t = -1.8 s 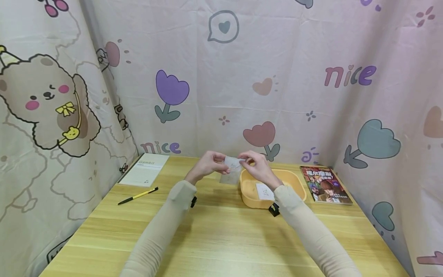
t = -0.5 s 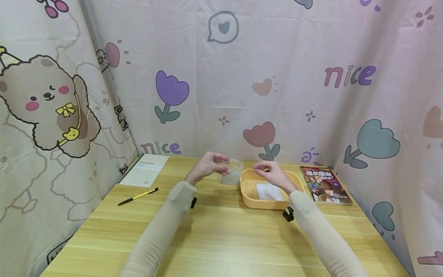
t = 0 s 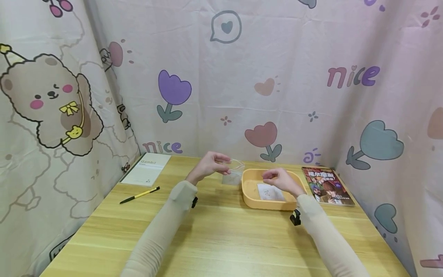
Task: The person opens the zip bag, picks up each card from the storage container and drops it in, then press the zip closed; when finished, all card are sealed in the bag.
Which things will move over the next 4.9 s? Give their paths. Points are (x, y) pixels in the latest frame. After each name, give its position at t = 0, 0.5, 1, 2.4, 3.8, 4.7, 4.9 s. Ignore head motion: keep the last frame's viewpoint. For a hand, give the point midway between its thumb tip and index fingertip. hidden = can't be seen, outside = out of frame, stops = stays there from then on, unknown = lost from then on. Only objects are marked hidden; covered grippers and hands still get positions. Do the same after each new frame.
white card with drawing: (270, 192) (270, 192) (270, 192) (267, 185) (258, 156) (246, 149) (243, 149)
right hand: (260, 180) (267, 186) (269, 189) (267, 178) (263, 151) (253, 146) (250, 145)

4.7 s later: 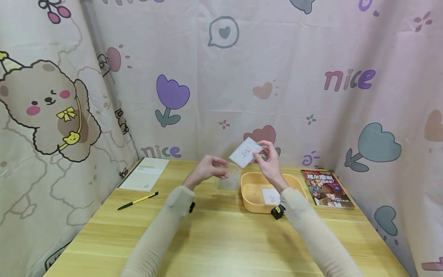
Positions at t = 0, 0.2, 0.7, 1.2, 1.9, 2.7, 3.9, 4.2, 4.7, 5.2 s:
white card with drawing: (245, 152) (242, 152) (237, 155) (234, 161) (231, 169) hidden hidden hidden hidden hidden
right hand: (252, 149) (248, 149) (242, 151) (236, 156) (233, 164) (238, 166) (264, 183) (268, 186) (273, 193) (275, 195)

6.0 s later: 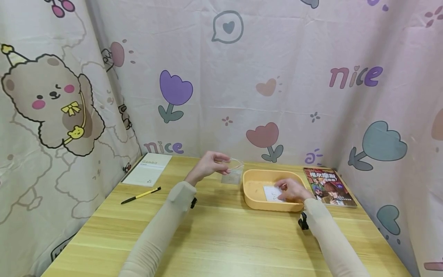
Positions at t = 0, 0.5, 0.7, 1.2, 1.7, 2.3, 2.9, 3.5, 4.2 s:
white card with drawing: (274, 193) (274, 192) (274, 191) (272, 187) (263, 176) (258, 164) (254, 153) (246, 147) (240, 154)
right hand: (274, 195) (274, 192) (273, 188) (271, 180) (264, 170) (262, 158) (258, 149) (251, 145) (243, 150)

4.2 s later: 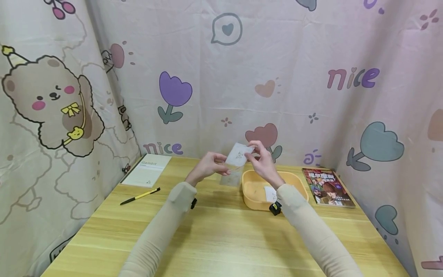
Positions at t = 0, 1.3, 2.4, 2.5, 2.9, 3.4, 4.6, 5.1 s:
white card with drawing: (239, 155) (232, 169) hidden hidden hidden hidden hidden hidden
right hand: (242, 150) (235, 165) (247, 166) (249, 167) (257, 175) (268, 183) (275, 194) (274, 194)

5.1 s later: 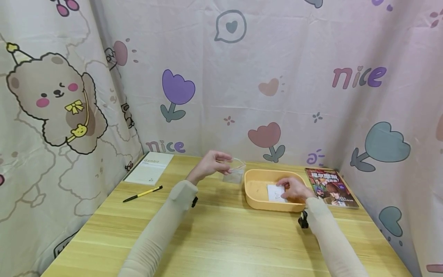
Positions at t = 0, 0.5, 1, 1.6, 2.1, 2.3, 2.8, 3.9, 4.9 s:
white card with drawing: (277, 193) (275, 191) (267, 183) (262, 174) (259, 165) (259, 163) (257, 157) (243, 153) (236, 164)
right hand: (277, 194) (275, 186) (268, 176) (263, 167) (263, 158) (263, 157) (262, 152) (248, 149) (238, 159)

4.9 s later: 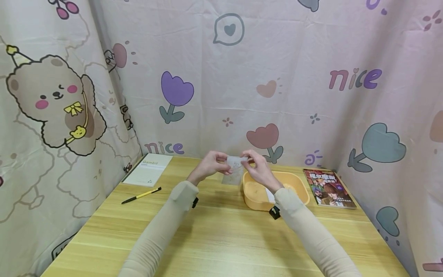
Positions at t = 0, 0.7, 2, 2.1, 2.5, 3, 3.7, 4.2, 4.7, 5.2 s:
white card with drawing: (271, 195) (271, 195) (271, 195) (271, 195) (271, 195) (275, 194) (276, 192) (271, 188) (266, 178) (262, 166)
right hand: (237, 160) (238, 165) (260, 182) (263, 186) (271, 193) (274, 198) (273, 190) (270, 184) (266, 173) (265, 160)

